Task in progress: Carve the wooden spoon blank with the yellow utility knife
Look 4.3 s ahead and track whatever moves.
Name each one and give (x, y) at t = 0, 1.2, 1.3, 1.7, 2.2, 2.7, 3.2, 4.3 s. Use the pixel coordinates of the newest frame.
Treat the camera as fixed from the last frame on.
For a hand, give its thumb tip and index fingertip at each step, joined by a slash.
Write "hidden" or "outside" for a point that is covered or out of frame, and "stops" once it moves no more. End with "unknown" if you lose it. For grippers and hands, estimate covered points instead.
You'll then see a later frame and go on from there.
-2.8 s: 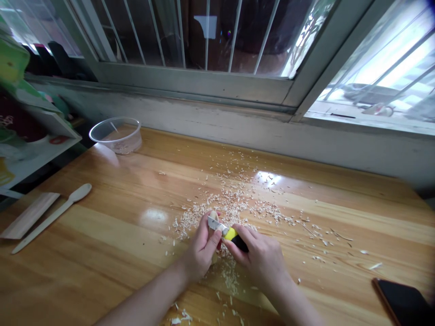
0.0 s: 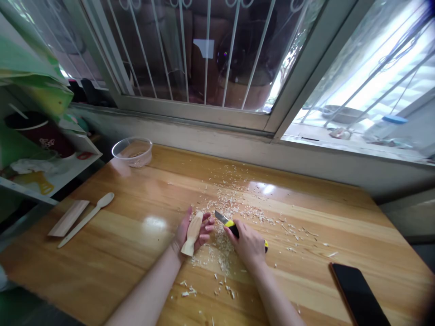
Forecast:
wooden spoon blank: (192, 234) (206, 242) (210, 241) (218, 237) (216, 228) (217, 232) (225, 277) (218, 278)
yellow and black utility knife: (233, 227) (245, 226) (245, 225) (246, 226) (248, 232) (247, 234) (247, 240) (246, 260)
left hand: (196, 206)/(208, 214) (215, 220)/(216, 225) (219, 218)/(221, 226) (225, 216)/(227, 221) (199, 213)/(205, 218) (206, 227)/(208, 220) (232, 255)/(240, 265) (223, 253)/(226, 254)
right hand: (227, 227)/(234, 224) (240, 225)/(245, 221) (240, 226)/(245, 221) (241, 227)/(244, 221) (236, 232)/(240, 223) (235, 224)/(233, 225) (235, 247)/(227, 239) (237, 267)/(238, 251)

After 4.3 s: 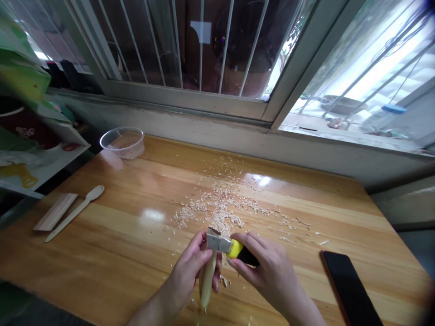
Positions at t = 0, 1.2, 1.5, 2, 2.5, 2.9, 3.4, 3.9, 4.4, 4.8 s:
wooden spoon blank: (209, 270) (209, 259) (209, 258) (209, 255) (208, 253) (207, 252) (206, 252) stops
left hand: (215, 245)/(218, 245) (221, 253)/(220, 248) (220, 253)/(220, 244) (219, 248)/(218, 252) (216, 251)/(217, 238) (216, 247)/(213, 238) (216, 249)/(213, 248) (213, 248)/(208, 232) (213, 245)/(207, 237) (213, 247)/(205, 231)

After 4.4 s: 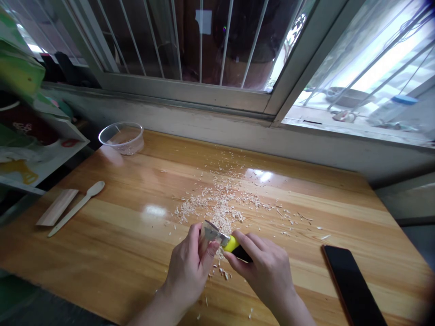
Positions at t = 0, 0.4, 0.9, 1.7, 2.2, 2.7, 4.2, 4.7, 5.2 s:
wooden spoon blank: (205, 244) (205, 243) (205, 241) (205, 240) (204, 238) (204, 239) (204, 251) (205, 252) (206, 246)
yellow and black utility knife: (235, 246) (234, 247) (232, 246) (233, 245) (233, 243) (234, 244) (253, 233) stops
left hand: (213, 240)/(208, 232) (214, 241)/(206, 226) (211, 238)/(204, 225) (213, 237)/(206, 227) (215, 234)/(206, 230) (216, 237)/(205, 227) (197, 211)/(221, 226) (207, 218)/(219, 232) (203, 220)/(218, 234)
right hand: (228, 249)/(233, 235) (229, 249)/(233, 239) (225, 249)/(230, 236) (227, 246)/(232, 237) (228, 246)/(232, 236) (228, 247)/(231, 239) (248, 233)/(247, 240) stops

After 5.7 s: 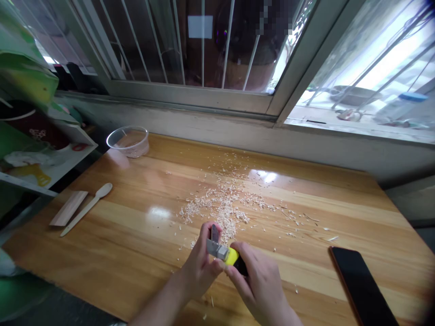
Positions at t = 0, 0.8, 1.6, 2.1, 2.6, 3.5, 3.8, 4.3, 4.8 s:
left hand: (220, 262)/(223, 235) (214, 259)/(215, 237) (216, 252)/(216, 240) (216, 253)/(218, 240) (216, 253)/(217, 241) (217, 252)/(218, 243) (219, 251)/(219, 241) (220, 249)/(218, 242) (223, 254)/(221, 242)

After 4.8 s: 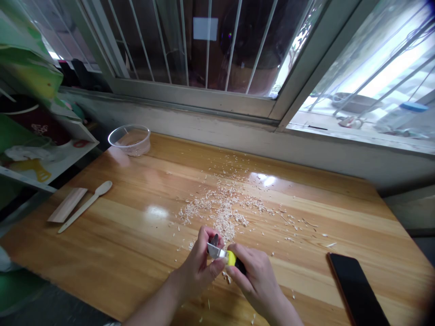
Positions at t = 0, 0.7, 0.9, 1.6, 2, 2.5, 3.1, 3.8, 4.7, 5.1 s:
wooden spoon blank: (212, 244) (212, 248) (212, 248) (211, 250) (210, 250) (214, 238) (210, 250) (206, 252) (209, 257) (212, 239)
yellow and black utility knife: (234, 261) (235, 260) (235, 260) (236, 262) (241, 249) (243, 243) (234, 258) (236, 255) (237, 259) (244, 241)
left hand: (222, 257)/(220, 245) (221, 258)/(218, 249) (220, 259)/(218, 251) (223, 262)/(218, 252) (224, 255)/(219, 248) (215, 231)/(221, 232) (219, 255)/(219, 246) (220, 251)/(215, 253) (224, 258)/(217, 260) (221, 263)/(224, 240)
right hand: (227, 265)/(230, 265) (229, 264)/(230, 263) (228, 266)/(230, 264) (229, 268)/(231, 266) (236, 250)/(236, 257) (241, 242)/(239, 251) (226, 260)/(229, 253) (228, 258)/(231, 251) (228, 261)/(231, 260) (243, 241)/(240, 250)

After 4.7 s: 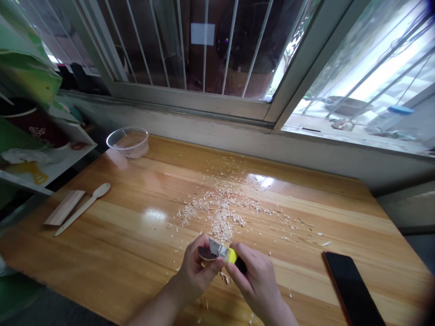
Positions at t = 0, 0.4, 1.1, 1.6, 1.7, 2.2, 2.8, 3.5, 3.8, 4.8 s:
wooden spoon blank: (207, 256) (210, 239) (210, 239) (211, 245) (212, 244) (213, 248) (213, 259) (215, 253) (215, 257) (214, 244)
yellow and black utility knife: (234, 258) (241, 241) (244, 255) (250, 255) (252, 253) (253, 257) (253, 258) (253, 261) (254, 258) (252, 251)
left hand: (221, 258)/(215, 260) (219, 261)/(222, 239) (217, 252)/(217, 237) (224, 268)/(214, 257) (229, 272)/(217, 255) (227, 272)/(212, 260) (224, 274)/(209, 266) (221, 274)/(210, 263) (225, 272)/(212, 266) (232, 267)/(213, 258)
right hand: (225, 260)/(228, 259) (240, 241)/(238, 250) (234, 262)/(236, 256) (238, 264)/(244, 256) (240, 263)/(246, 255) (242, 267)/(256, 262) (240, 268)/(257, 263) (241, 270)/(258, 266) (240, 268)/(258, 264) (239, 258)/(253, 257)

